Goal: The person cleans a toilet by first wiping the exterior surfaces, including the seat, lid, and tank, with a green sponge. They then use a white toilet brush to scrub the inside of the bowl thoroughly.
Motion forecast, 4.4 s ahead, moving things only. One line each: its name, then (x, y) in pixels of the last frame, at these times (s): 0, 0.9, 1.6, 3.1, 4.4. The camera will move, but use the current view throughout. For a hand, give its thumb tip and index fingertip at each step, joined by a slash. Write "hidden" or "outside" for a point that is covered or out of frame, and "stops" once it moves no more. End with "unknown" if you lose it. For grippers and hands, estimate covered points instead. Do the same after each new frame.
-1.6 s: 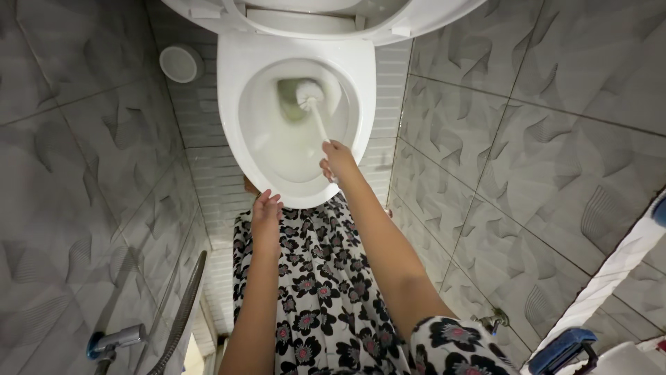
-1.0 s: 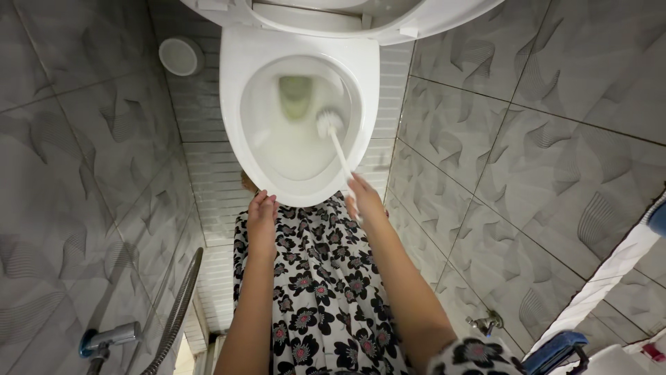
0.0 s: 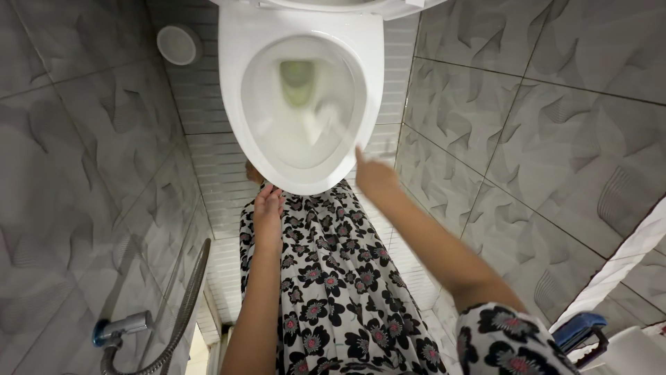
white toilet brush: (344, 135) (316, 138) (313, 151) (336, 121) (321, 104)
right hand: (365, 170)/(358, 143) (326, 172)/(324, 152) (328, 189)/(325, 167) (358, 139)/(349, 117) (317, 118)/(315, 116)

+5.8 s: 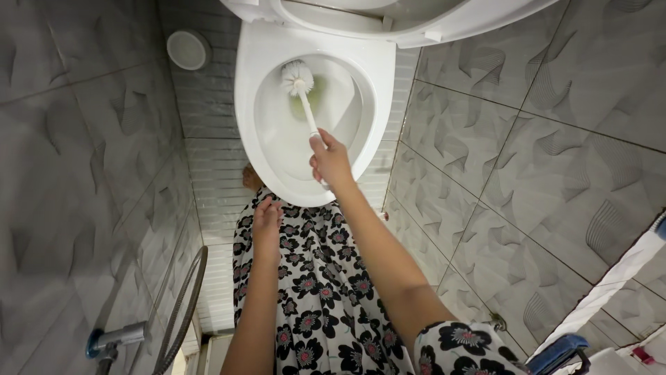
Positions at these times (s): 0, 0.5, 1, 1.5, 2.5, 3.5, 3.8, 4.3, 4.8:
white toilet brush: (310, 117) (340, 125) (290, 140) (283, 140) (307, 122) (310, 114) (307, 111) (304, 105) (303, 111)
left hand: (271, 209)/(271, 199) (264, 217)/(264, 207) (272, 215)/(271, 205) (273, 211)/(272, 201) (257, 163)/(233, 130) (250, 157)/(226, 119) (252, 160)/(227, 121) stops
right hand: (302, 150)/(307, 140) (342, 143)/(338, 140) (298, 174)/(304, 160) (305, 193)/(306, 174) (322, 159)/(323, 144) (329, 138)/(325, 124) (325, 142)/(321, 126) (321, 140)/(320, 123) (316, 141)/(316, 123)

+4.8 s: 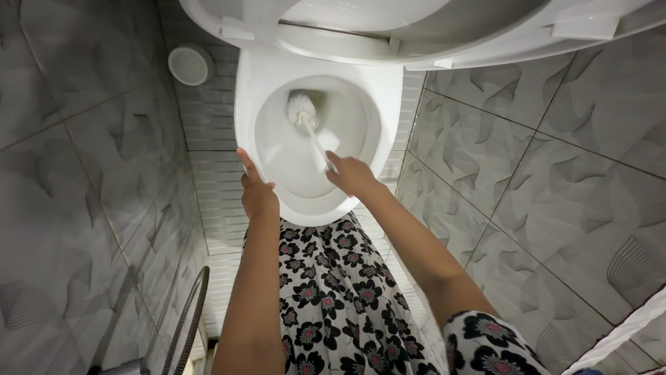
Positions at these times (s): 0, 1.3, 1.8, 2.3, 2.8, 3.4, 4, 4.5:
white toilet brush: (315, 140) (320, 135) (320, 131) (327, 124) (325, 129) (317, 136) (324, 139) (319, 130)
right hand: (328, 170)/(328, 150) (342, 175)/(335, 151) (331, 154)/(330, 143) (331, 153)/(328, 131) (329, 156)/(328, 137) (326, 170)/(327, 153) (336, 171)/(335, 147) (323, 155)/(326, 136)

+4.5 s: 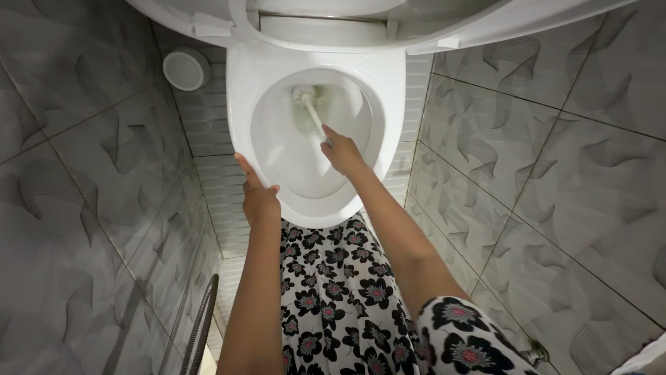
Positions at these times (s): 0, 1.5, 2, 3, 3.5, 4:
white toilet brush: (317, 122) (330, 140) (319, 118) (353, 137) (349, 162) (328, 147)
right hand: (323, 148)/(325, 127) (319, 167)/(323, 163) (321, 139)/(326, 123) (376, 173)/(373, 150) (375, 180)/(365, 160) (342, 170)/(338, 153)

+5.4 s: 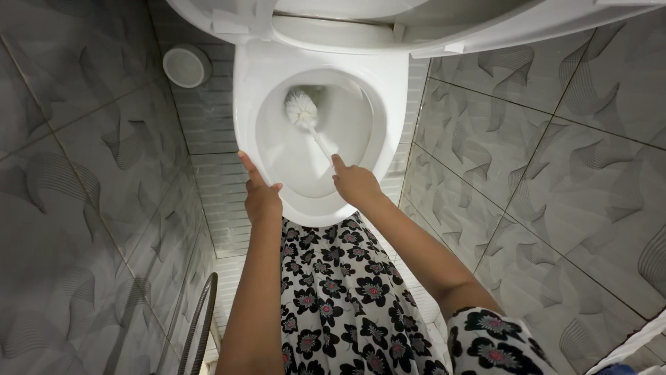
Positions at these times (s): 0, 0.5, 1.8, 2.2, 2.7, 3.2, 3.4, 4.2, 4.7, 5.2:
white toilet brush: (319, 140) (322, 134) (312, 129) (323, 138) (322, 126) (331, 119) (317, 132) (322, 125) (321, 127) (320, 136)
right hand: (333, 171)/(334, 151) (336, 165)/(339, 146) (314, 152)/(319, 139) (339, 171)/(338, 150) (335, 165)/(329, 135) (343, 153)/(341, 127) (333, 168)/(336, 151) (339, 155)/(338, 140) (329, 151)/(329, 141) (321, 156)/(318, 151)

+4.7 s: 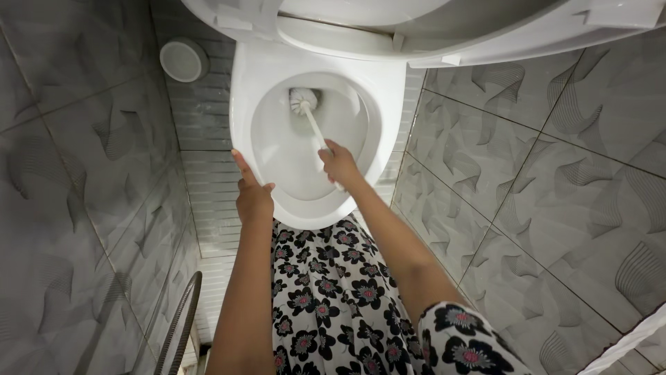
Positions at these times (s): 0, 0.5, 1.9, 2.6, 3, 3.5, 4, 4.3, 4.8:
white toilet brush: (315, 128) (314, 137) (325, 122) (321, 120) (307, 120) (303, 120) (316, 126) (318, 128) (323, 133)
right hand: (322, 152)/(323, 143) (314, 157)/(311, 152) (334, 143)/(331, 122) (319, 143)/(321, 128) (306, 138)/(305, 140) (305, 134)/(309, 127) (323, 146)/(322, 131) (330, 151)/(328, 133) (335, 155)/(334, 138)

